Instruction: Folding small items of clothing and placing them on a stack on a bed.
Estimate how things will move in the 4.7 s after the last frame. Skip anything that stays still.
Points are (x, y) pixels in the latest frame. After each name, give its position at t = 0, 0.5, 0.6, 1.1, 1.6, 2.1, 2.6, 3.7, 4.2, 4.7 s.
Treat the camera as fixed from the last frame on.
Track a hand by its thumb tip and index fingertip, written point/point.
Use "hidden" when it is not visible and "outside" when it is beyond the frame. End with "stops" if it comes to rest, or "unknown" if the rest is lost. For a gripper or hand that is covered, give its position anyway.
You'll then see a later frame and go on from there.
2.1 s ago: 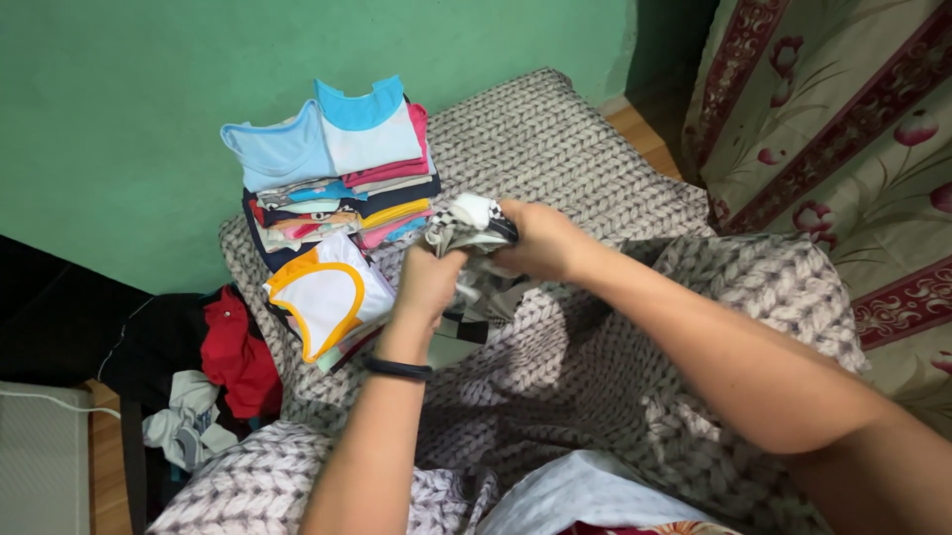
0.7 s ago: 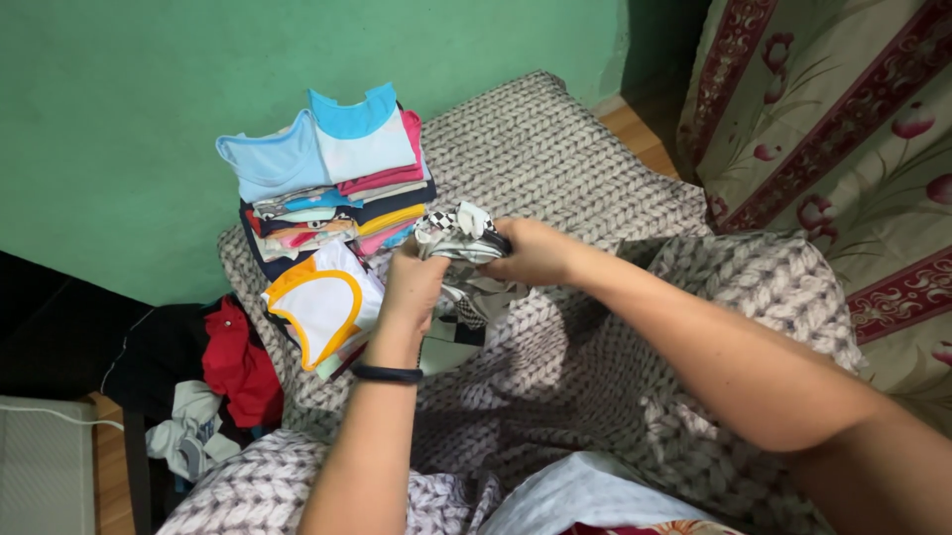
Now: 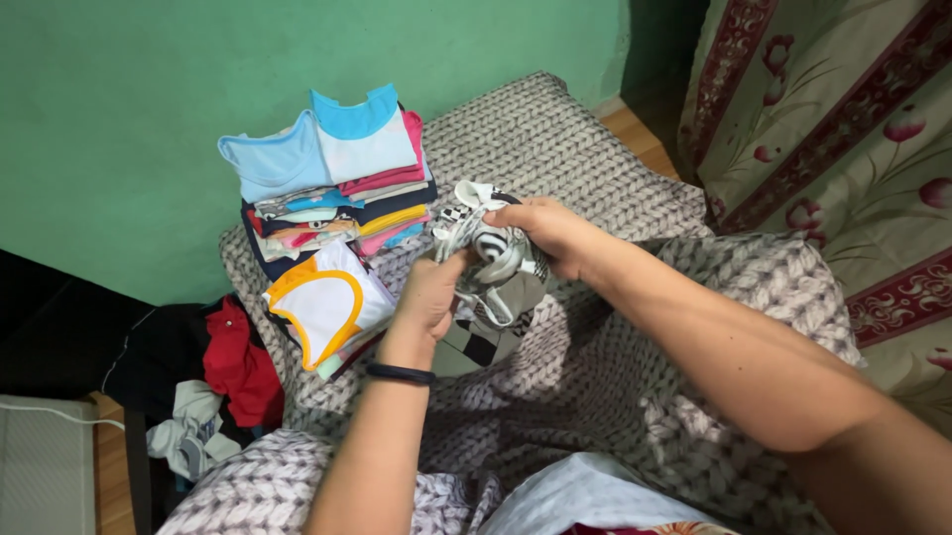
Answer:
grey and white checkered pants: (485, 270) (463, 272) (462, 271) (457, 264) (469, 260) (494, 210) (482, 258) (488, 279) (501, 279) (507, 288)
left hand: (470, 250)/(477, 242) (412, 218)/(451, 214) (419, 224)/(454, 218) (432, 225)/(451, 212) (454, 237)/(455, 217) (414, 231)/(421, 219) (431, 220)/(463, 220) (462, 259)/(464, 247) (461, 268)/(452, 245) (478, 255)/(475, 243)
right hand: (490, 219)/(482, 232) (471, 243)/(480, 217) (473, 237)/(479, 216) (491, 242)/(476, 204) (503, 195)/(494, 190) (683, 68)/(660, 78) (546, 193)/(530, 184) (521, 238)/(519, 211) (492, 249)/(492, 243) (497, 241)/(498, 222)

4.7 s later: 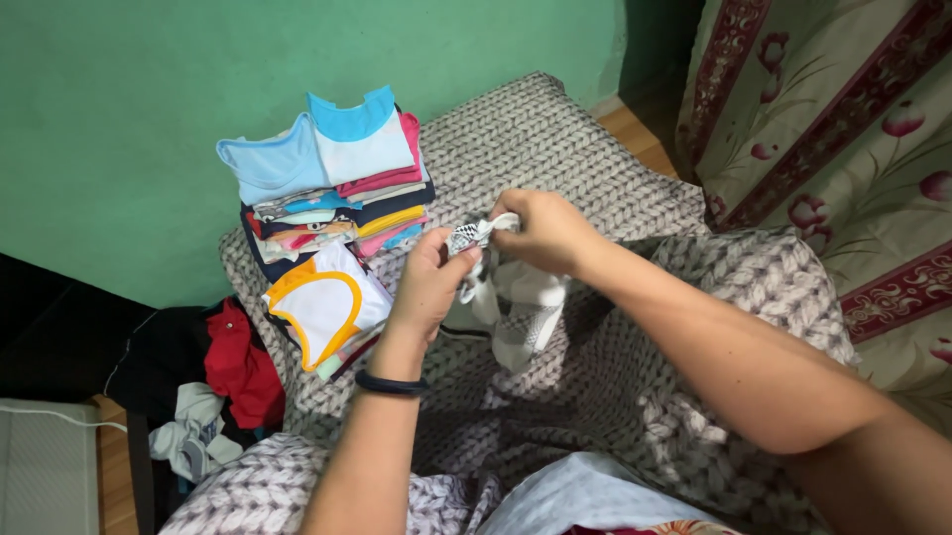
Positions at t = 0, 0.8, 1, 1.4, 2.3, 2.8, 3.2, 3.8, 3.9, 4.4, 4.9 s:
left hand: (477, 253)/(473, 241) (466, 263)/(457, 246) (464, 256)/(458, 244) (468, 260)/(460, 241) (465, 253)/(467, 236) (463, 253)/(458, 230) (470, 261)/(443, 228) (475, 261)/(464, 246) (468, 262)/(457, 247) (469, 264)/(449, 243) (487, 256)/(492, 245)
right hand: (495, 238)/(496, 220) (499, 242)/(496, 228) (487, 260)/(486, 232) (498, 244)/(493, 233) (488, 254)/(503, 225) (496, 253)/(493, 227) (491, 253)/(482, 241) (486, 246)/(487, 232) (485, 252)/(476, 238) (488, 253)/(483, 239) (499, 241)/(501, 211)

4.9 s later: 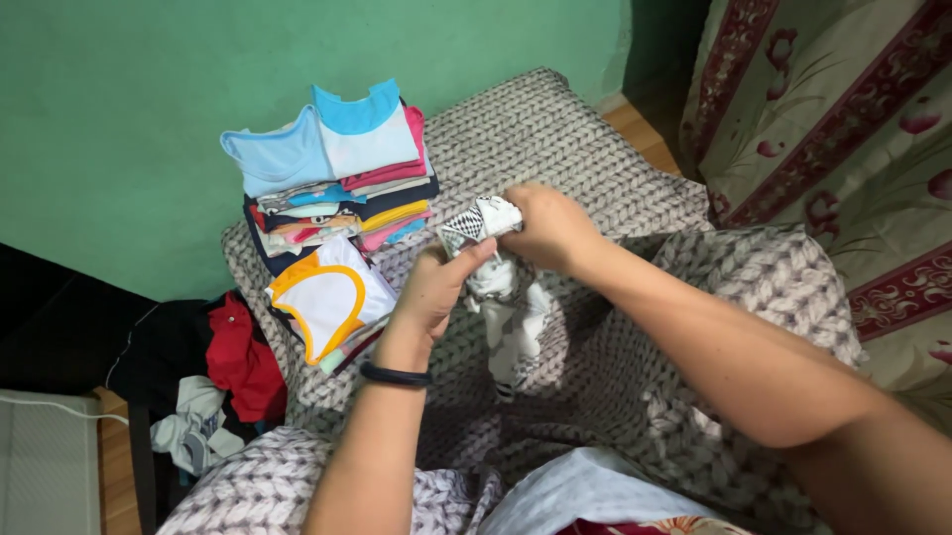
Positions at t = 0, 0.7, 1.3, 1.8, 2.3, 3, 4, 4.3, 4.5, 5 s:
grey and white checkered pants: (500, 282) (512, 274) (514, 284) (483, 269) (475, 218) (523, 197) (514, 278) (513, 265) (515, 287) (526, 298)
left hand: (490, 247)/(495, 236) (482, 252)/(490, 236) (499, 257)/(513, 252) (455, 225)/(468, 207) (424, 223)/(426, 216) (392, 218)/(397, 225) (488, 247)/(485, 217) (456, 241)/(461, 246) (473, 247)/(476, 246) (495, 270)/(492, 267)
right hand: (502, 233)/(505, 202) (497, 213)/(477, 230) (485, 199)/(488, 214) (488, 203)/(491, 205) (584, 90)/(578, 104) (787, 26)/(768, 23) (505, 223)/(503, 220) (532, 192)/(530, 189) (527, 235)/(523, 219) (521, 246)/(517, 240)

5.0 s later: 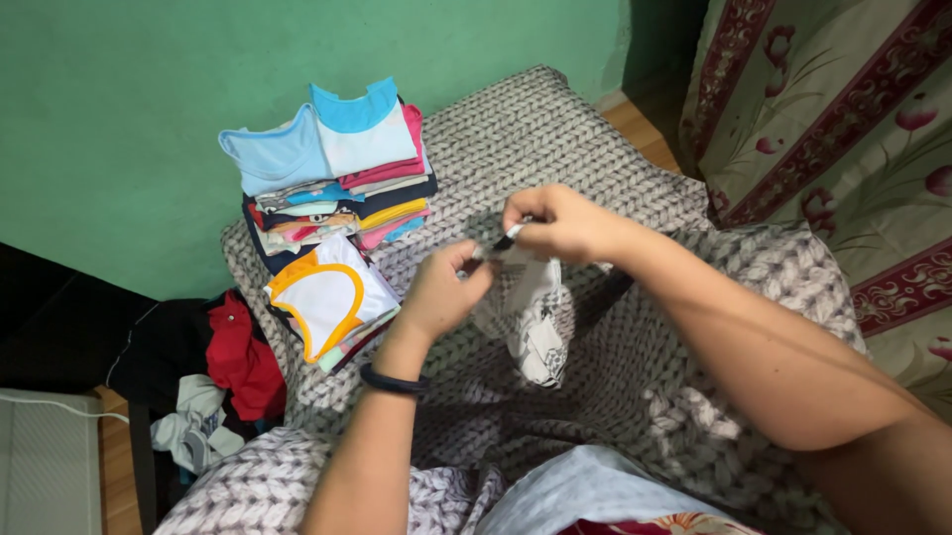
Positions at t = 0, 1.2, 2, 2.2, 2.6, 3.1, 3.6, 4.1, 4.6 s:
grey and white checkered pants: (525, 294) (512, 252) (515, 268) (514, 265) (511, 259) (510, 256) (507, 257) (493, 249) (493, 276)
left hand: (495, 266)/(492, 263) (478, 268)/(455, 236) (479, 246)/(457, 246) (475, 242)/(453, 243) (463, 238)/(444, 236) (460, 239)/(444, 220) (462, 240)/(442, 234) (428, 216)/(413, 213) (489, 231)/(490, 219)
right hand: (520, 242)/(516, 236) (525, 228)/(517, 193) (536, 206)/(545, 188) (538, 200)/(536, 175) (547, 179)/(543, 150) (565, 169)/(549, 164) (559, 166)/(546, 167) (557, 159)/(538, 136) (494, 220)/(478, 186)

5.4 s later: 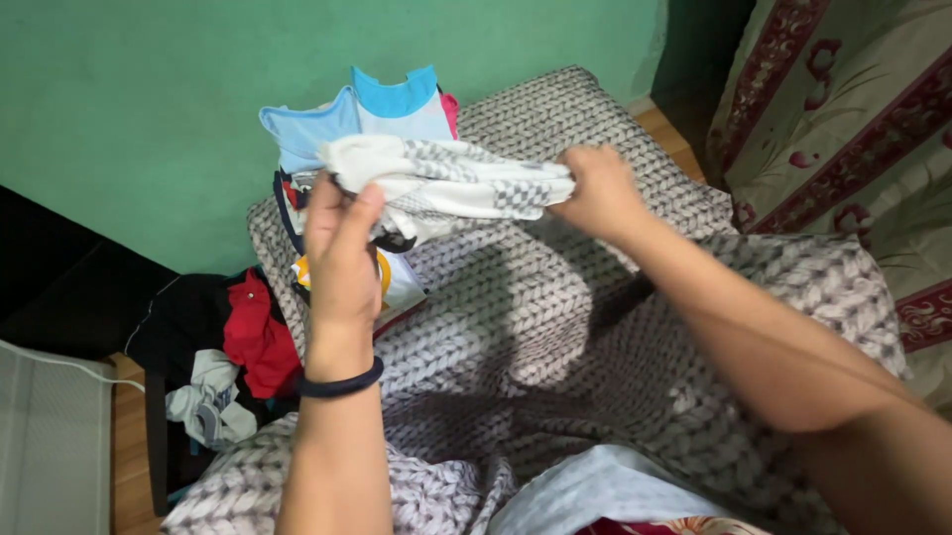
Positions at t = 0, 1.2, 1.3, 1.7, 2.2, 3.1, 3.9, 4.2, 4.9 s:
grey and white checkered pants: (454, 186) (498, 257) (505, 262) (498, 256) (486, 249) (485, 211) (517, 237) (527, 256) (528, 254)
left hand: (371, 186)/(367, 154) (494, 226)/(481, 224) (505, 228)/(488, 225) (471, 205)/(472, 205) (437, 202)/(446, 204) (363, 190)/(371, 199) (431, 293)/(429, 285) (464, 302)/(441, 297) (511, 317)/(488, 268)
right hand: (542, 205)/(555, 183) (523, 233)/(519, 232) (529, 223)/(524, 220) (528, 249)/(517, 231) (526, 285)/(543, 272) (605, 193)/(608, 188) (650, 242)/(643, 222) (649, 210)/(645, 211) (632, 196)/(643, 176)

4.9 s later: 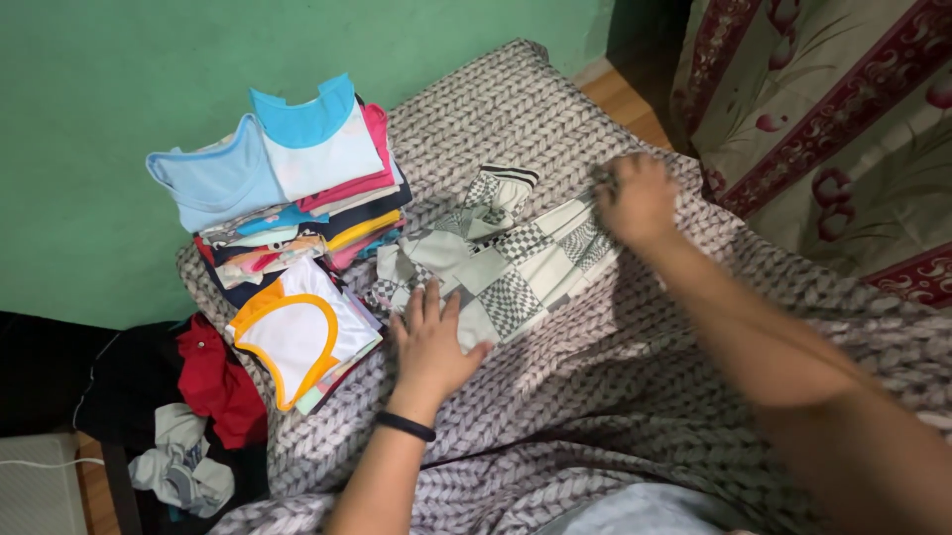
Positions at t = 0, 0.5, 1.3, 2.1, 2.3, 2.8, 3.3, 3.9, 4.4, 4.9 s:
left hand: (488, 342)/(456, 289) (497, 318)/(461, 275) (501, 321)/(460, 276) (506, 325)/(465, 277) (507, 327)/(467, 278) (482, 311)/(464, 292) (408, 266)/(398, 263) (399, 253)/(391, 255) (367, 249)/(367, 239) (442, 345)/(447, 339)
right hand: (603, 189)/(611, 165) (494, 299)/(489, 257) (540, 262)/(548, 216) (506, 222)/(492, 190) (498, 222)/(492, 201) (550, 185)/(557, 175) (559, 153)/(557, 143) (564, 110)/(565, 107) (561, 126)/(551, 125) (607, 208)/(601, 205)

